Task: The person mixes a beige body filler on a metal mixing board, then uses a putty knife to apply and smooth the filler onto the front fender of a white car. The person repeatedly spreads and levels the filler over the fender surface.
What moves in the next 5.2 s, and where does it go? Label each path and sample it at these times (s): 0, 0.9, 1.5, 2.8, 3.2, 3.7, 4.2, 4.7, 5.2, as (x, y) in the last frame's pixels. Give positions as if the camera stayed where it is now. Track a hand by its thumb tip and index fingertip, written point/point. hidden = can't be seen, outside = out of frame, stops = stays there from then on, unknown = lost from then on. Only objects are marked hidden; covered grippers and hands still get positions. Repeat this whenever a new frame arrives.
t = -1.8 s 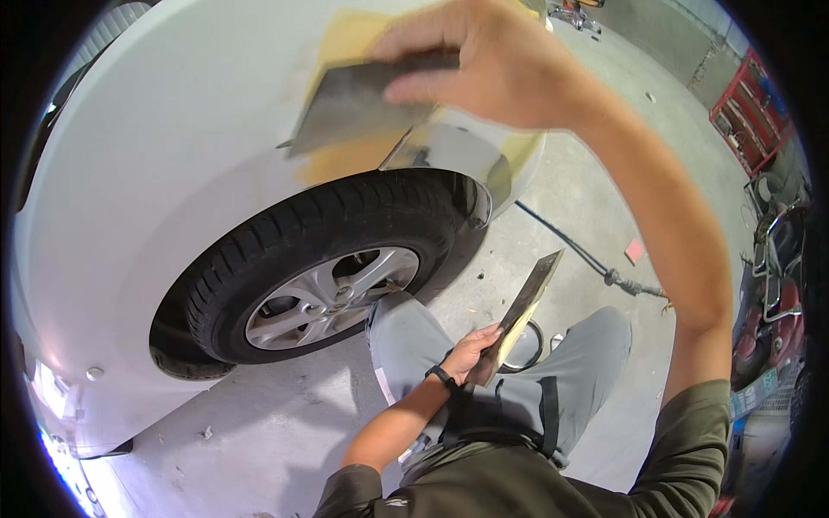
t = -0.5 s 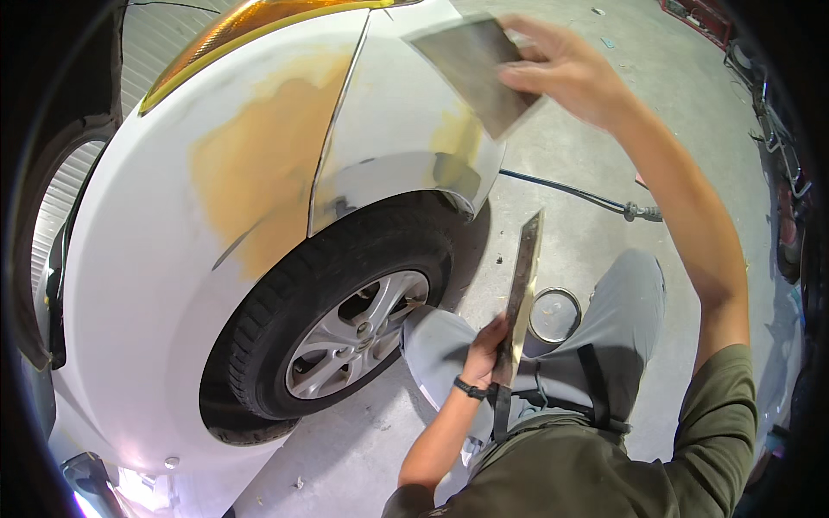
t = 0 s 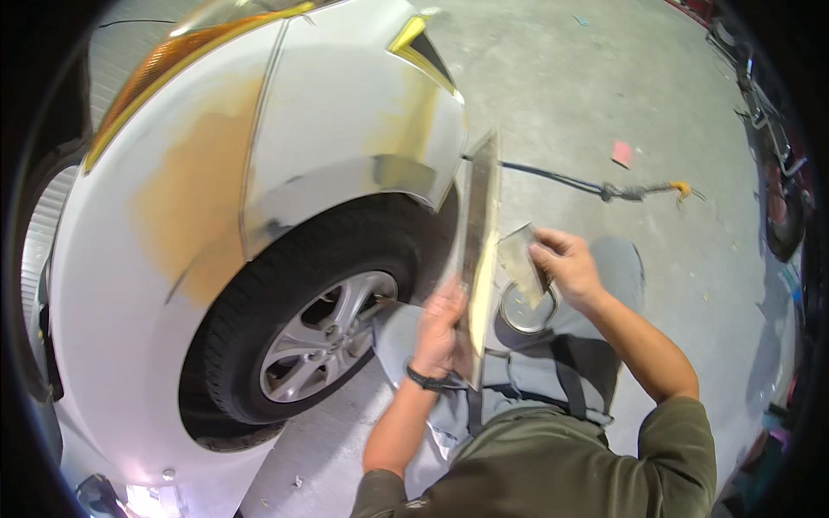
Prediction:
small metal putty knife: (522, 262) (526, 310) (202, 258) (228, 316) (164, 279) (167, 253) (175, 246) (232, 302) (200, 235)
long metal mixing board: (478, 256) (494, 250) (490, 293) (488, 305) (491, 301) (490, 298) (489, 298) stops
left hand: (458, 288)/(462, 267) (473, 253)/(470, 238) (474, 302)/(481, 295) (471, 307)/(478, 297) (475, 303)/(479, 292) (473, 305)/(477, 294) (475, 307)/(478, 296) (467, 307)/(470, 295) (472, 306)/(478, 297)
right hand: (529, 246)/(521, 239) (537, 297)/(528, 276) (260, 251)/(208, 250) (253, 328)/(219, 323) (207, 272)/(161, 281) (219, 240)/(167, 254) (224, 231)/(171, 249) (259, 318)/(225, 310) (241, 232)/(194, 240)

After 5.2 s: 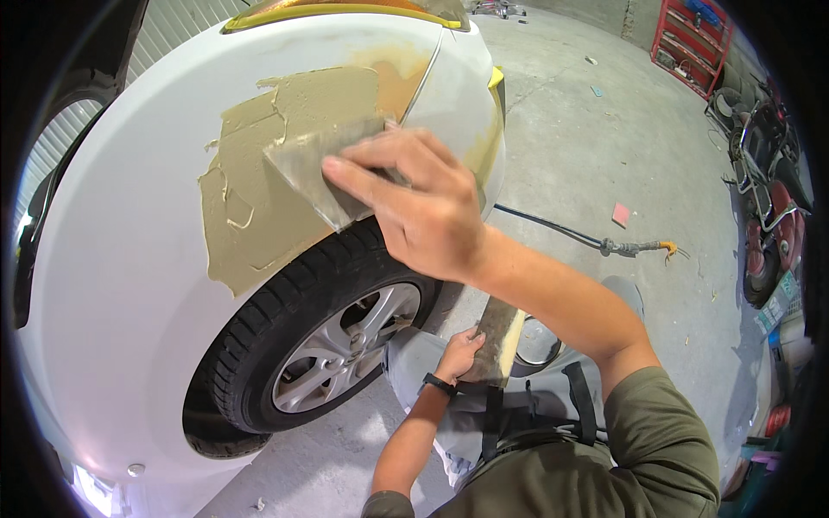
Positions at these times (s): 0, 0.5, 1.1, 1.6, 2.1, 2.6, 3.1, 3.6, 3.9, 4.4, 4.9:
small metal putty knife: (330, 166) (336, 158) (364, 158) (382, 116) (348, 187) (392, 71) (335, 236) (341, 224) (395, 241) (528, 374) (582, 255)
long metal mixing board: (496, 334) (494, 338) (495, 333) (495, 331) (496, 347) (498, 339) (499, 339) (491, 351) (494, 347) (531, 269) (508, 286)
left hand: (485, 335)/(488, 329) (484, 336)/(485, 329) (482, 336)/(485, 330) (481, 336)/(484, 331) (484, 340)/(487, 330) (484, 343)/(490, 337) (481, 345)/(485, 330) (484, 342)/(490, 334) (485, 342)/(492, 331) (508, 311)/(504, 279) (471, 341)/(448, 295)
right hand: (372, 182)/(332, 164) (370, 177)/(342, 157) (406, 173)/(360, 157) (431, 132)/(395, 115) (377, 210)/(348, 185) (439, 103)/(403, 69) (349, 261)/(327, 245) (351, 241)/(329, 236) (419, 254)/(400, 249) (529, 393)/(521, 398) (597, 262)/(583, 231)

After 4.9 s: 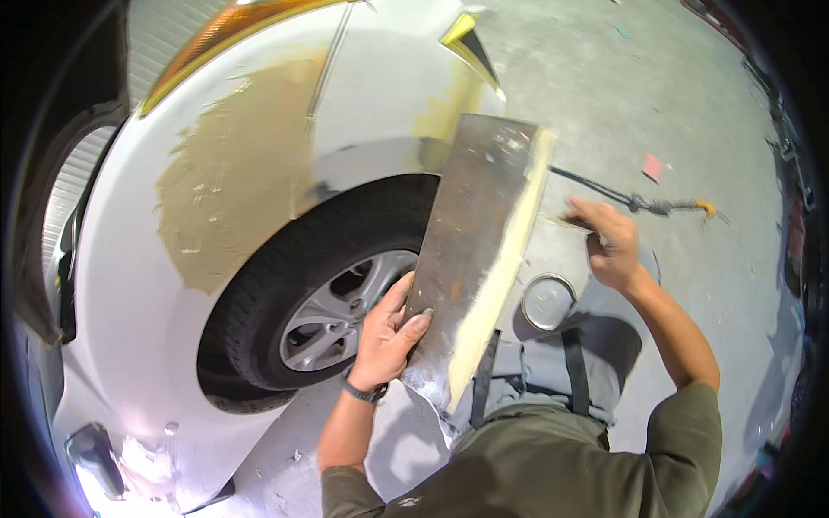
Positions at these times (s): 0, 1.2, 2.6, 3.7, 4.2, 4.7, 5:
small metal putty knife: (570, 223) (343, 160) (361, 157) (354, 199) (367, 269) (384, 286) (372, 277)
long metal mixing board: (477, 259) (255, 122) (270, 113) (283, 151) (303, 236) (323, 264) (303, 248)
left hand: (428, 317)/(418, 268) (156, 240)/(185, 148) (147, 230)/(185, 142) (154, 273)/(200, 174) (241, 302)/(245, 268) (262, 337)/(277, 294) (245, 321)/(253, 285)
right hand: (592, 230)/(567, 196) (349, 104)/(305, 66) (361, 104)/(321, 61) (373, 140)/(322, 99) (390, 229)/(336, 195) (407, 252)/(356, 224) (388, 237)/(337, 210)

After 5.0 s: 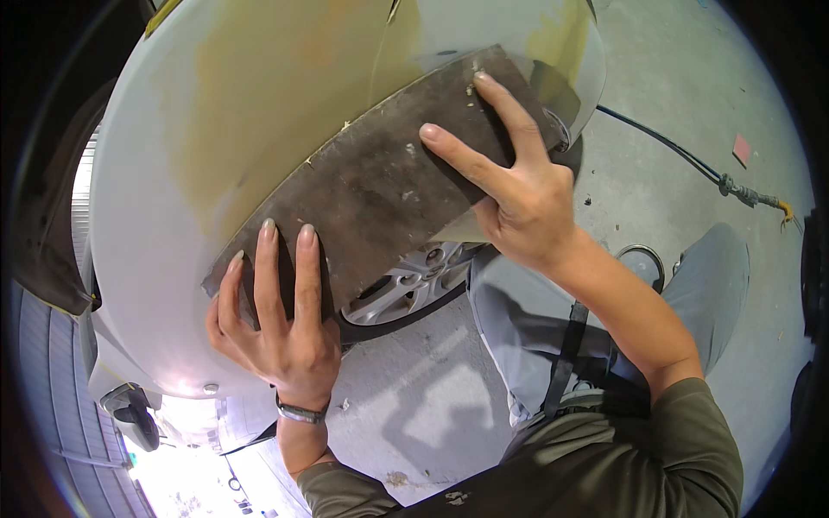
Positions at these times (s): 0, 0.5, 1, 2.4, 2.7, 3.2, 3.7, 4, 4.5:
small metal putty knife: (466, 229) (464, 228) (450, 222) (470, 45) (460, 76) (458, 199) (490, 244) (464, 87) (455, 43)
long metal mixing board: (376, 188) (382, 192) (376, 188) outside outside (360, 145) (400, 207) (334, 19) outside
left hand: (295, 280)/(307, 235) (316, 267)/(322, 233) (311, 263)/(318, 231) (150, 144)/(217, 11) (140, 177)/(219, 34) (262, 262)/(277, 185) (330, 280)/(345, 242) (175, 184)/(222, 65) (150, 124)/(215, 7)
right hand: (485, 180)/(426, 138) (489, 184)/(437, 147) (482, 182)/(428, 148) outside (468, 4)/outside (504, 141)/(429, 83) (520, 194)/(458, 153) (485, 13)/outside outside

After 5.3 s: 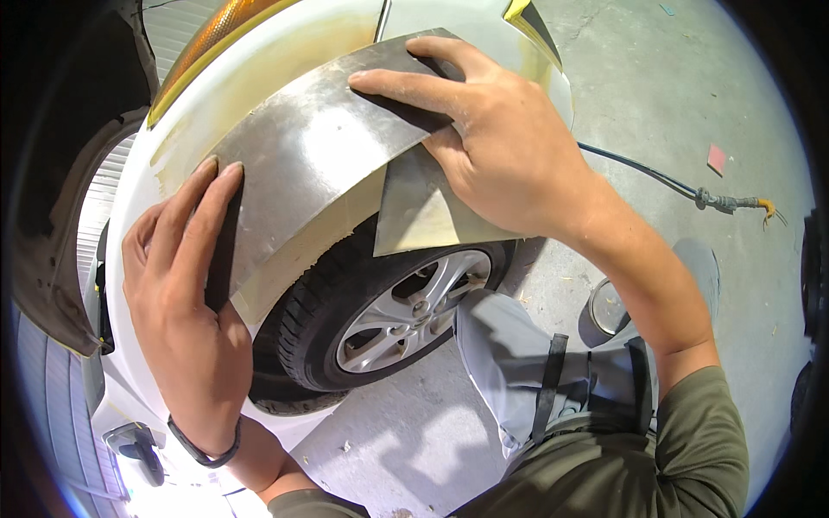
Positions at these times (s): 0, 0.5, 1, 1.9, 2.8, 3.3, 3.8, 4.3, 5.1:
small metal putty knife: (427, 210) (434, 284) (443, 304) (748, 237) (601, 119) (442, 110) (416, 112) (412, 183) (602, 201)
long metal mixing board: (317, 142) (347, 242) (375, 268) (572, 223) (547, 267) (549, 283) (546, 291) (547, 291) (539, 288)
left hand: (177, 302)/(233, 171) (273, 346)/(288, 269) (308, 352)/(324, 298) (554, 299)/(552, 251) (522, 323)/(544, 283) (523, 337)/(543, 293) (520, 343)/(539, 299) (522, 342)/(540, 299) (510, 355)/(531, 305)
right hand: (421, 127)/(366, 83) (477, 223)/(396, 187) (478, 260)/(412, 231) (755, 197)/(738, 197) (608, 116)/(594, 100) (499, 119)/(453, 92) (467, 126)/(418, 105) (446, 196)/(398, 189) (610, 236)/(588, 228)

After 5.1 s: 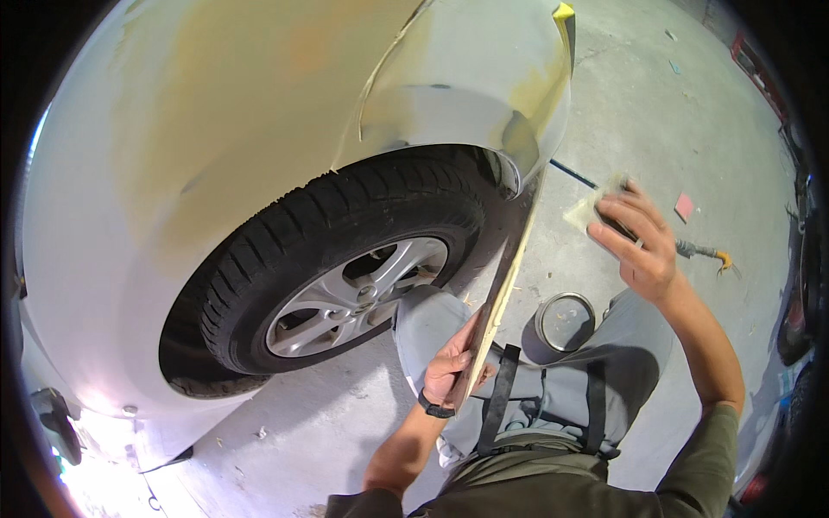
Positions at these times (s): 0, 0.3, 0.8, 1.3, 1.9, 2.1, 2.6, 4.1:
small metal putty knife: (598, 214) (424, 143) (394, 124) (444, 139) (423, 75) (439, 78) (527, 315) (448, 84)
long metal mixing board: (501, 291) (511, 288) (511, 294) (511, 302) (513, 302) (514, 301) (528, 253) (504, 300)
left hand: (465, 358)/(487, 309) (474, 354)/(495, 315) (473, 356)/(493, 319) (474, 359)/(494, 320) (473, 361)/(495, 320) (474, 361)/(495, 322) (477, 364)/(497, 309) (465, 371)/(488, 326)
right hand: (598, 250)/(580, 237) (432, 205)/(408, 213) (399, 191)/(373, 202) (443, 192)/(414, 199) (442, 129)/(406, 129) (453, 135)/(416, 135) (543, 354)/(513, 354) (449, 138)/(424, 141)

